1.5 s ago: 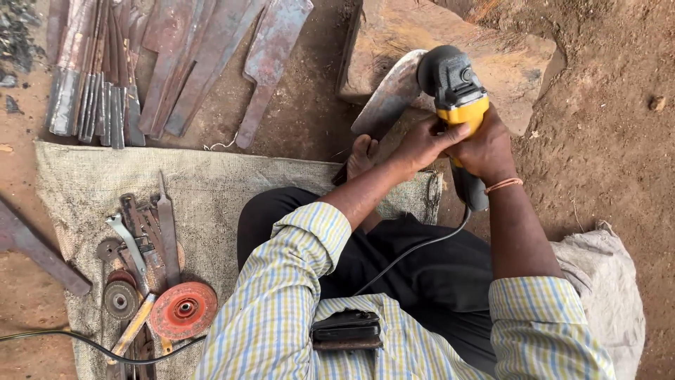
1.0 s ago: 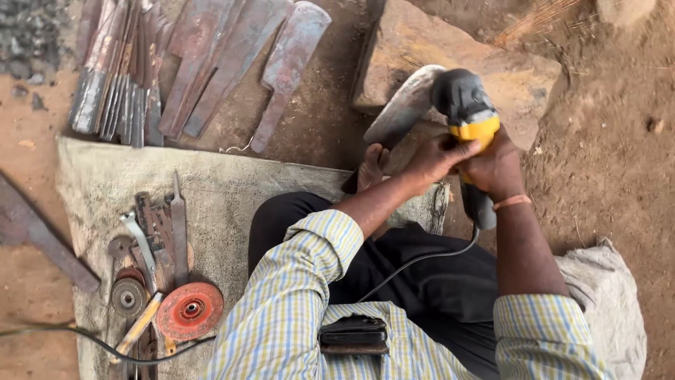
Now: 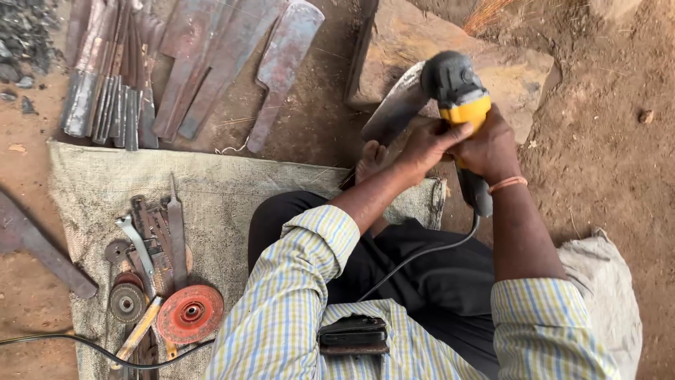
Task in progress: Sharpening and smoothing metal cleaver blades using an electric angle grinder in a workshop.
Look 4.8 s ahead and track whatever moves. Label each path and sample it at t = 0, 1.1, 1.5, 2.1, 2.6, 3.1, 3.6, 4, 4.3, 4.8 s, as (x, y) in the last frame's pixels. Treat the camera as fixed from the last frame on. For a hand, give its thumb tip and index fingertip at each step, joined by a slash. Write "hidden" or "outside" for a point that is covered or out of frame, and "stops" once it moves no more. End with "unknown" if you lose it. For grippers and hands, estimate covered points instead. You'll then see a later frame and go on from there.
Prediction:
yellow and black angle grinder: (466, 113) (471, 115) (468, 118) (469, 122) (470, 128) (469, 124) (462, 121) (461, 123) (462, 132) (458, 123)
left hand: (467, 129)/(467, 130) (475, 131)/(473, 133) (473, 135)/(471, 133) (475, 140)/(469, 135) (475, 145)/(467, 136) (469, 140)/(470, 134) (463, 137)/(464, 131) (460, 140)/(461, 132) (467, 146)/(467, 135) (464, 139)/(464, 128)
right hand: (451, 138)/(476, 112) (457, 138)/(475, 114) (454, 143)/(470, 117) (455, 146)/(467, 119) (457, 149)/(468, 125) (445, 149)/(478, 118) (441, 150)/(473, 116) (444, 147)/(474, 120) (446, 150)/(474, 128) (443, 143)/(472, 120)

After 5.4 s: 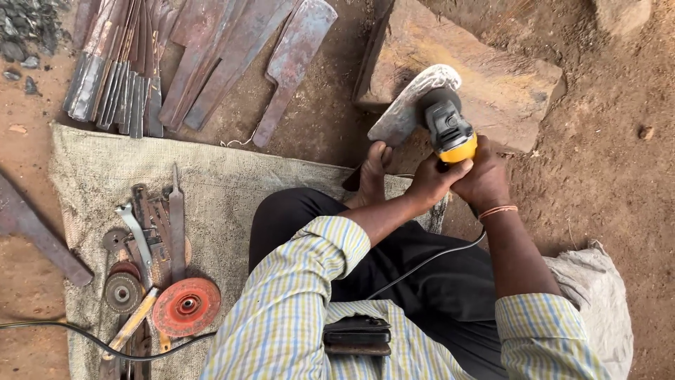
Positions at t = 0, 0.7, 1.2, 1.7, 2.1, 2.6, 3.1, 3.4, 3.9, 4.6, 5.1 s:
yellow and black angle grinder: (458, 150) (474, 133) (482, 134) (484, 131) (482, 126) (482, 123) (492, 132) (483, 125) (491, 131) (475, 123) (478, 125)
left hand: (469, 162)/(469, 151) (481, 148)/(479, 140) (487, 151)/(480, 146) (491, 149)/(486, 145) (489, 144)/(482, 140) (489, 141)/(481, 138) (497, 151)/(487, 147) (490, 143)/(482, 140) (498, 149)/(486, 148) (481, 139)/(479, 136) (480, 143)/(479, 133)
right hand: (445, 165)/(469, 143) (455, 152)/(488, 130) (460, 156)/(492, 133) (462, 154)/(495, 132) (466, 147)/(496, 126) (469, 148)/(495, 124) (469, 154)/(495, 128) (470, 151)/(495, 127) (470, 146)/(485, 125) (463, 144)/(489, 124) (455, 141)/(488, 126)

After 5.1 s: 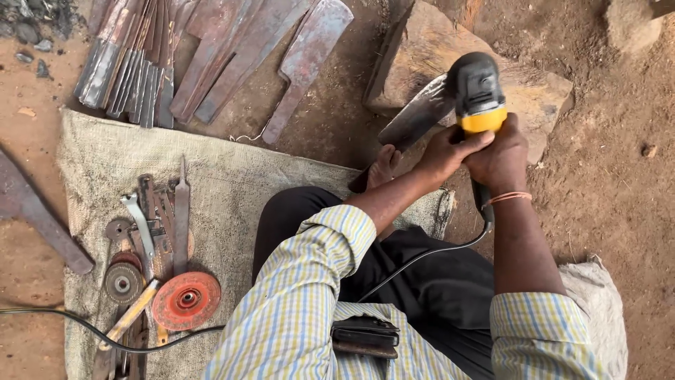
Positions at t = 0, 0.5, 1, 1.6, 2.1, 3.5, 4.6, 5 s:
yellow and black angle grinder: (483, 121) (478, 127) (472, 132) (475, 135) (457, 139) (468, 139) (497, 120) (489, 119)
left hand: (485, 140)/(482, 130) (482, 143)/(483, 134) (482, 146)/(483, 135) (480, 152)/(481, 140) (468, 156)/(465, 139) (481, 153)/(478, 135) (501, 138)/(498, 130) (495, 137)/(495, 127)
right hand: (459, 137)/(493, 122) (455, 143)/(491, 128) (458, 145)/(488, 130) (457, 150)/(486, 138) (452, 154)/(476, 134) (464, 148)/(485, 135) (475, 138)/(507, 120) (468, 134)/(504, 119)

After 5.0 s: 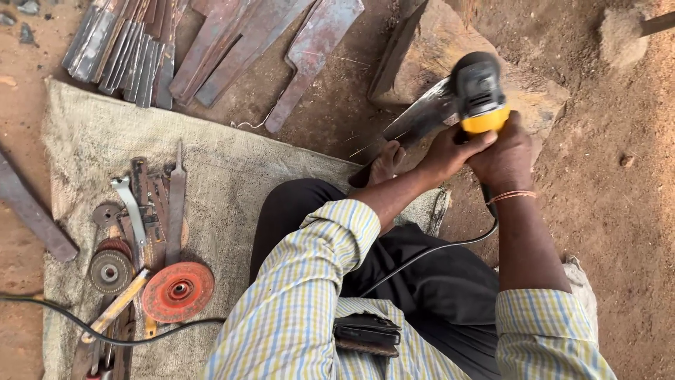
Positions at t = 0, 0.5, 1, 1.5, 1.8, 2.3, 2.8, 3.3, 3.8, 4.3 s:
yellow and black angle grinder: (485, 120) (488, 121) (471, 124) (470, 127) (465, 126) (491, 116) (498, 130) (464, 122) (483, 127) (481, 122)
left hand: (491, 139)/(489, 129) (491, 138)/(488, 130) (480, 139)/(481, 128) (473, 143)/(470, 133) (473, 142)/(469, 133) (497, 135)/(491, 128) (506, 149)/(490, 145) (476, 138)/(474, 132) (491, 146)/(478, 142) (491, 142)/(475, 140)
right hand: (464, 134)/(499, 122) (463, 139)/(499, 123) (458, 138)/(487, 123) (451, 140)/(480, 130) (446, 139)/(475, 128) (468, 135)/(497, 119) (470, 149)/(483, 124) (450, 140)/(481, 123) (462, 145)/(491, 127) (460, 142)/(483, 119)

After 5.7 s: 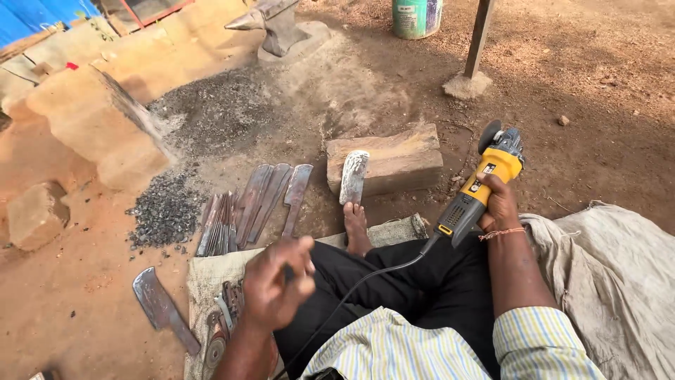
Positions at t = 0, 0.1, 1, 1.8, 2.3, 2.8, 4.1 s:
yellow and black angle grinder: (485, 179) (485, 179) (447, 168) (454, 163) (456, 158) (461, 165) (450, 163)
left hand: (309, 264)/(305, 236) (317, 315)/(316, 286) (317, 96)/(319, 67) (435, 199)/(432, 199) (435, 204)/(436, 193) (213, 142)/(211, 83) (431, 217)/(427, 194)
right hand: (481, 176)/(480, 170) (481, 175)/(478, 170) (443, 163)/(440, 160) (457, 165)/(452, 164) (459, 162)/(452, 160) (461, 160)/(456, 156) (447, 160)/(442, 156)

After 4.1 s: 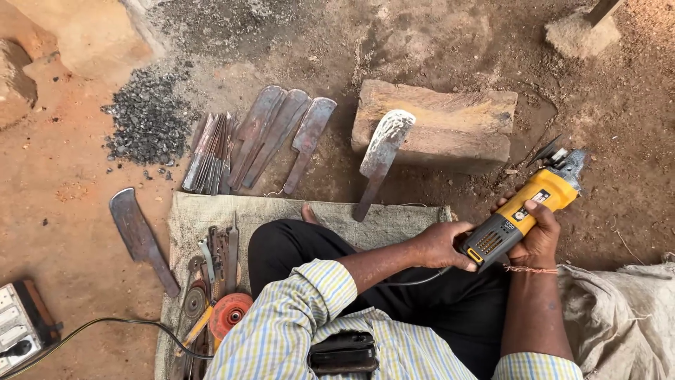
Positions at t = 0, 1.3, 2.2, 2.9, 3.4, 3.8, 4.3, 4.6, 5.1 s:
yellow and black angle grinder: (530, 206) (523, 198) (443, 166) (441, 157) (449, 146) (434, 156) (426, 164) (420, 168) (414, 177)
cleaver blade with shiny ground tip: (381, 156) (390, 143) (398, 160) (403, 168) (410, 166) (408, 167) (407, 167) (403, 167) (411, 152)
left hand: (473, 271)/(478, 228) (377, 210)/(364, 200) (381, 210)/(374, 195) (388, 206)/(379, 196) (392, 208)/(387, 202) (393, 206)/(385, 196) stops
right hand: (528, 205)/(522, 187) (521, 196)/(516, 187) (430, 182)/(439, 159) (434, 181)/(454, 152) (432, 174)/(454, 144) (425, 182)/(447, 153) (420, 189)/(438, 157) (417, 193)/(433, 160) (412, 199)/(428, 164)

